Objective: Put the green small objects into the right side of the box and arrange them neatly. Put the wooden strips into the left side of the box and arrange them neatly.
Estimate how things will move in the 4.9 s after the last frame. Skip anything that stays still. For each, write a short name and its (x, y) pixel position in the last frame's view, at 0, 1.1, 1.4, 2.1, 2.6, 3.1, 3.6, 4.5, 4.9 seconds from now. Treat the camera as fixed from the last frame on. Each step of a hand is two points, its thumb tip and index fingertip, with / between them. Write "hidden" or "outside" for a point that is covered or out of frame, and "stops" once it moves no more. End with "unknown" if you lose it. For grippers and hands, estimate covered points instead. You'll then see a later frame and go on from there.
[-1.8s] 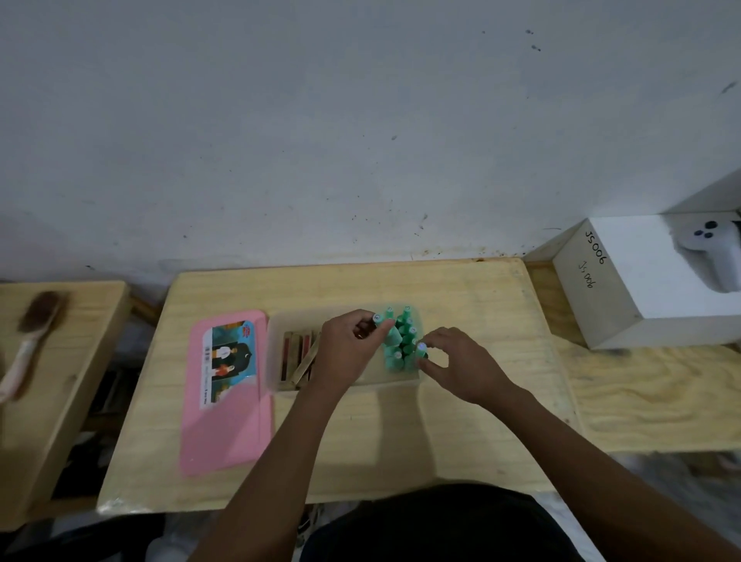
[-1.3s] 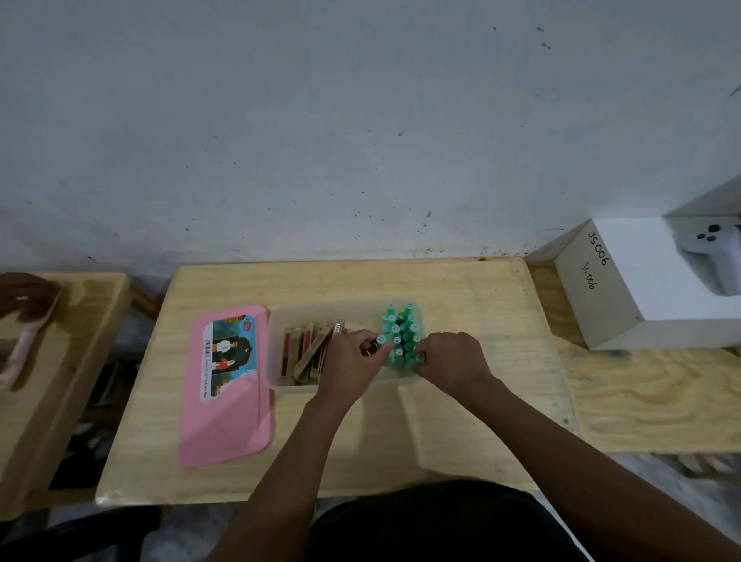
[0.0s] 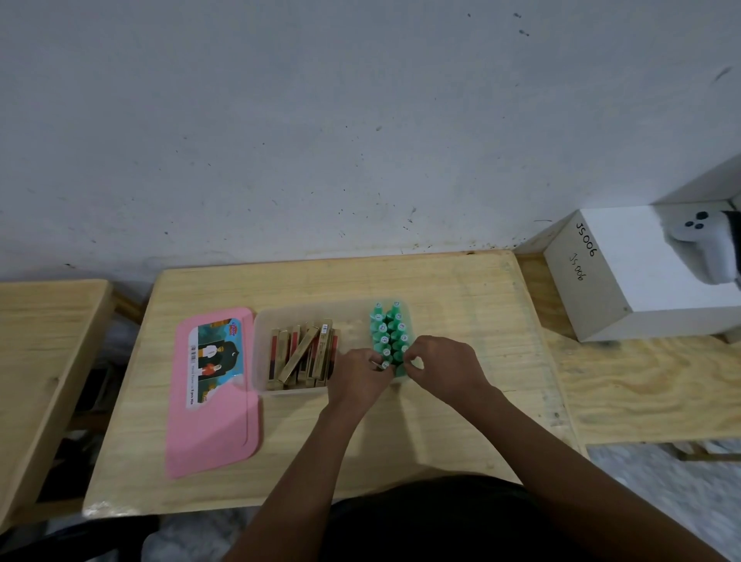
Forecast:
wooden strip with red and black side: (298, 353) (298, 353) (298, 353) (276, 357) (267, 358) stops
left hand: (397, 365)/(389, 364) (262, 344)/(249, 339) (252, 347)/(251, 346) stops
right hand: (404, 356)/(403, 354) (368, 336)/(361, 328) (330, 344)/(326, 346) (283, 352)/(281, 334) (266, 347)/(269, 339) (272, 347)/(276, 351) (275, 350)/(276, 356) (277, 345)/(273, 325) (270, 361)/(272, 344)

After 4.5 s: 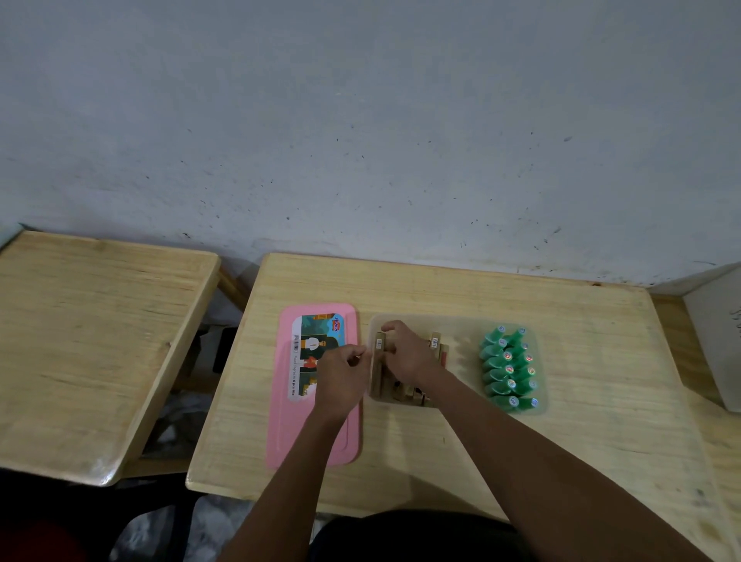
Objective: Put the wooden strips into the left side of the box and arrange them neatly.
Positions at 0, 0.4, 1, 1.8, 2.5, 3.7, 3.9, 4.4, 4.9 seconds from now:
right hand: (386, 352)/(382, 329) (380, 368)/(380, 349) (370, 366)/(389, 340) (371, 357)/(379, 356) (380, 356)/(380, 371) (400, 360)/(396, 364) (406, 361)/(398, 363) (417, 353)/(411, 357) (408, 353)/(403, 348)

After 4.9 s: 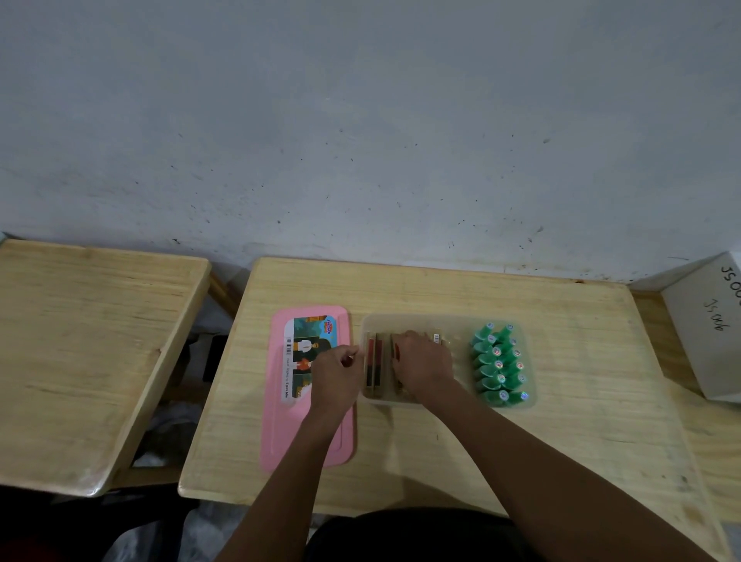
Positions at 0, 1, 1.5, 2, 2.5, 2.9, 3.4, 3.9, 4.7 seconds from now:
wooden strip with red and black side: (395, 362) (380, 362) stops
right hand: (400, 351)/(396, 348) (381, 362)/(374, 371) (401, 348)/(400, 345) (403, 358)/(400, 359) (400, 361)/(392, 363) (418, 354)/(411, 345) (386, 353)/(389, 348) (389, 356)/(381, 341) (418, 344)/(434, 341)

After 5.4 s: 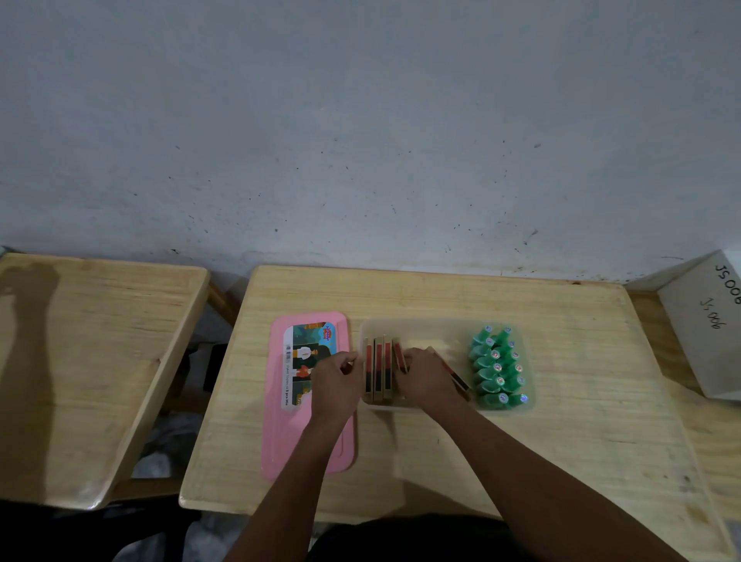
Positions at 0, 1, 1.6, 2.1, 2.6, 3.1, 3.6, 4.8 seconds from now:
wooden strip with red and black side: (449, 371) (414, 364) (397, 370) stops
wooden strip with red and black side: hidden hidden hidden hidden (429, 358) (406, 373) stops
right hand: (398, 362)/(397, 366) (406, 361)/(416, 378) (400, 351)/(394, 330) (408, 346)/(400, 326) (438, 360)/(434, 354) (409, 362)/(407, 359) (398, 358)/(391, 350) (415, 364)/(404, 370)

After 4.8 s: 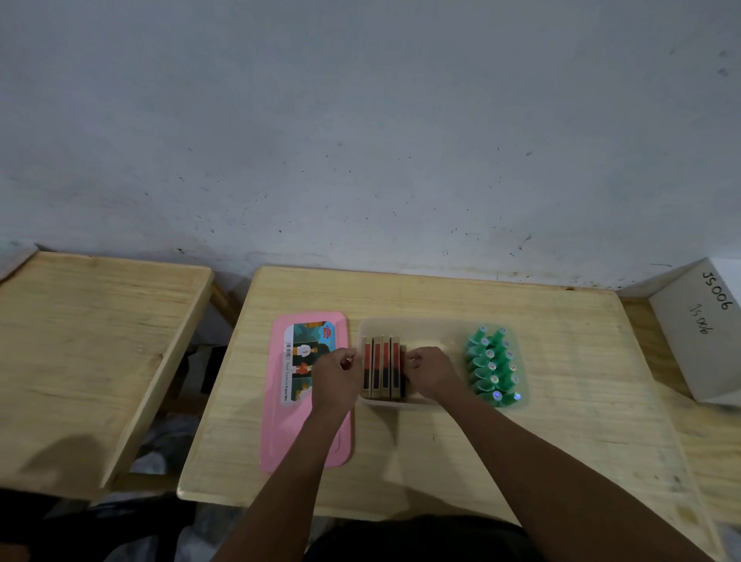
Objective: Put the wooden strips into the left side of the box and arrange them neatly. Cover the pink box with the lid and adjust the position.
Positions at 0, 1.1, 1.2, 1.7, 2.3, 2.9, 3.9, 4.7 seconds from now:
pink lid with picture label: (307, 389) (307, 389) (307, 389) (317, 391) (304, 276) (424, 336) (441, 363) (439, 363)
left hand: (359, 353)/(356, 348) (336, 357)/(326, 354) (317, 374)/(292, 374) (309, 390)/(274, 398) (283, 290)/(282, 296) (333, 309)/(337, 314) (362, 365)/(355, 379) (389, 348)/(376, 321)
right hand: (413, 363)/(401, 369) (391, 369)/(388, 359) (380, 400)/(379, 391) (381, 407)/(379, 403) (399, 334)/(396, 327) (503, 328)/(497, 320) (501, 332)/(514, 320) (486, 337)/(487, 319)

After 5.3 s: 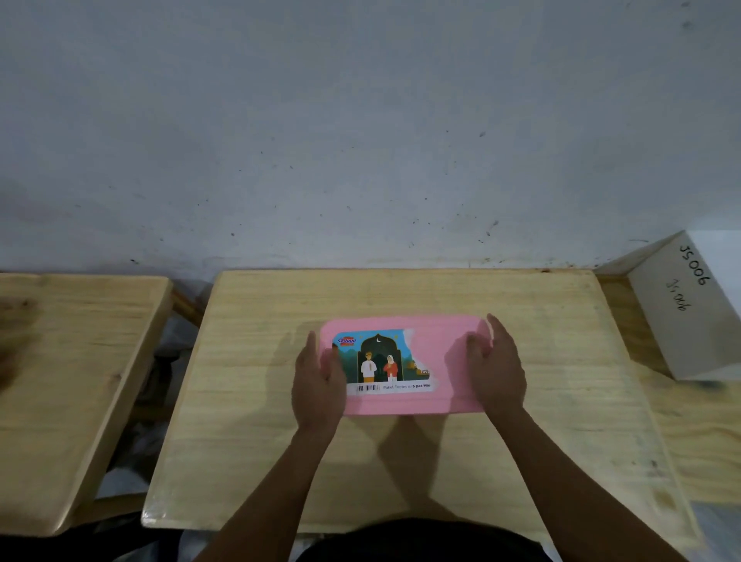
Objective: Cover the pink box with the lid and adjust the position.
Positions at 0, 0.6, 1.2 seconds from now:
pink lid with picture label: (405, 364) (408, 300) (409, 286)
clear plastic box: (405, 385) (409, 310) (408, 291)
left hand: (330, 351)/(318, 336) (331, 287)/(343, 296) (336, 269)/(346, 277)
right hand: (474, 333)/(488, 316) (474, 278)/(473, 269) (471, 267)/(479, 261)

